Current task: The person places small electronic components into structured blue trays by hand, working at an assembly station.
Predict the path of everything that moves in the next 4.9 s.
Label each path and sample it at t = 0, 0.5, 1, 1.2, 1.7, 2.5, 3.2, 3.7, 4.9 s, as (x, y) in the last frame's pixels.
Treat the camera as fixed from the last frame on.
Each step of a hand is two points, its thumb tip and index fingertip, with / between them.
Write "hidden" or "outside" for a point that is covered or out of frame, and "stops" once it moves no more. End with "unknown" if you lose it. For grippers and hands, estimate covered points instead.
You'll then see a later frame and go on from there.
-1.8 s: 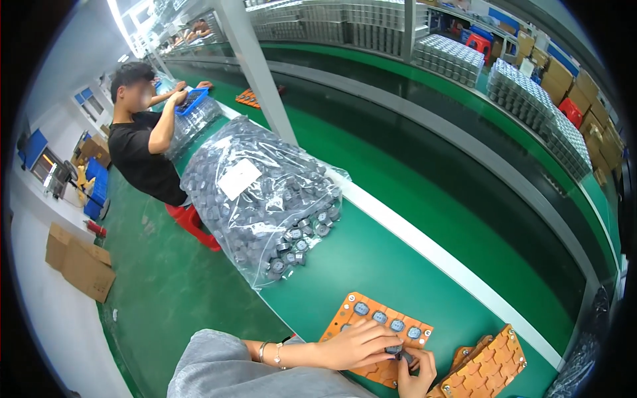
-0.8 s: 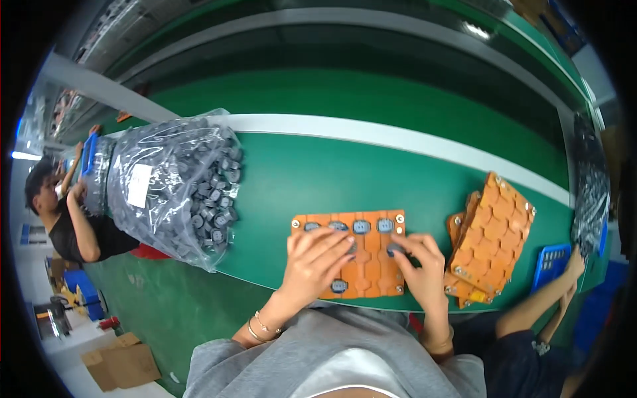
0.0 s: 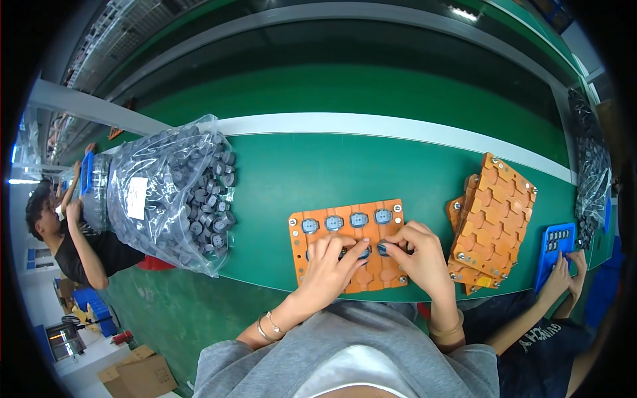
small gray component: hidden hidden hidden hidden hidden (270, 200) (303, 185) hidden hidden
left hand: (360, 263)/(364, 241) (361, 263)/(367, 241) (362, 262)/(369, 240) (363, 266)/(369, 239) (226, 211)/(214, 193) (247, 201)/(240, 180) (272, 228)/(272, 220) (272, 226)/(271, 206) unknown
right hand: (386, 248)/(392, 242) (388, 246)/(392, 241) (390, 244)/(397, 240) (391, 245)/(397, 239) (391, 249)/(390, 236) (329, 223)/(319, 208) (309, 192)/(304, 182) outside unknown

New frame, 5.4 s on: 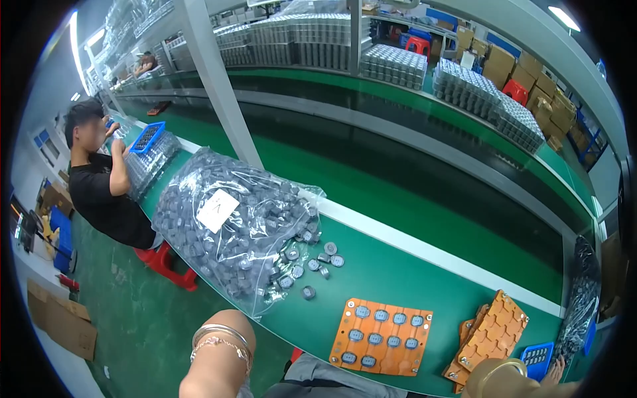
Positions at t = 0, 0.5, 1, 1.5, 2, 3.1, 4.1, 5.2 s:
orange slotted tray: (381, 336) (381, 336) (381, 336) (381, 336) (381, 336) (405, 229) (358, 171) (358, 171)
small gray component: hidden hidden (385, 361) (381, 367) (378, 365) (418, 249) hidden hidden
small gray component: hidden hidden (403, 362) (397, 368) (394, 367) (433, 255) hidden hidden

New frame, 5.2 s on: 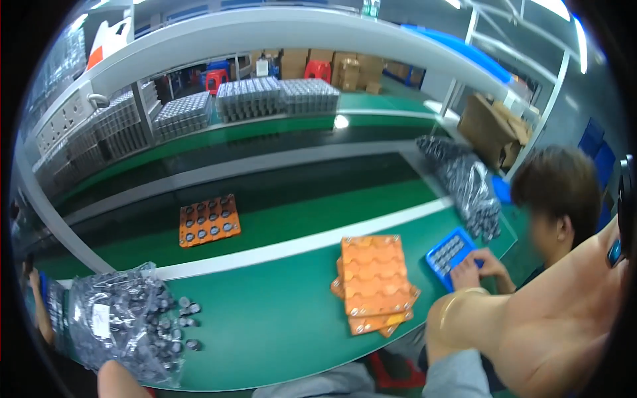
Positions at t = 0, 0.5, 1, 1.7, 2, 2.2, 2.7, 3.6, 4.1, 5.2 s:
orange slotted tray: (375, 275) (375, 275) (378, 269) (384, 264) (328, 298) (270, 311) (271, 310) (291, 324) (278, 329) (278, 329)
small gray component: hidden hidden hidden hidden hidden hidden hidden hidden (200, 326) (242, 330)
right hand: (566, 327)/(586, 296) (400, 235)/(405, 226) (396, 239)/(395, 242) (421, 226)/(417, 215) (382, 269)/(376, 256) (323, 305)/(325, 290) (329, 328)/(339, 329) (311, 329)/(299, 309) (237, 316)/(230, 307) (249, 307)/(249, 299)

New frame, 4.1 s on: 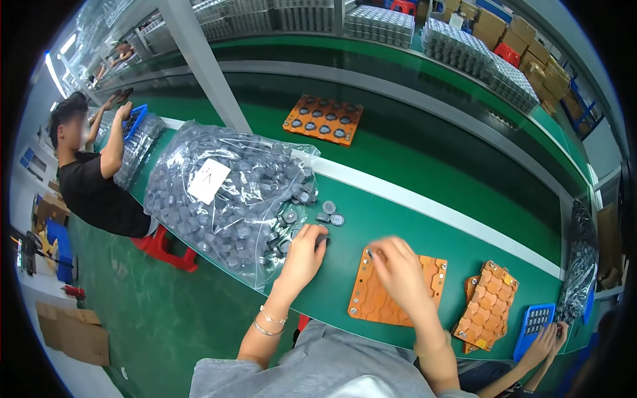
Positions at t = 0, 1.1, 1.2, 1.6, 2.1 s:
small gray component: (320, 239) (367, 271) (372, 272) (374, 271) (373, 267)
small gray component: hidden (396, 251) (402, 257) (407, 272) (405, 271)
left hand: (323, 242)/(324, 232) (362, 268)/(367, 262) (367, 271)/(372, 265) (370, 270)/(376, 263) (372, 276)/(380, 258)
right hand: (375, 256)/(375, 244) (388, 253)/(393, 246) (393, 259)/(400, 252) (399, 270)/(409, 261) (399, 280)/(407, 266)

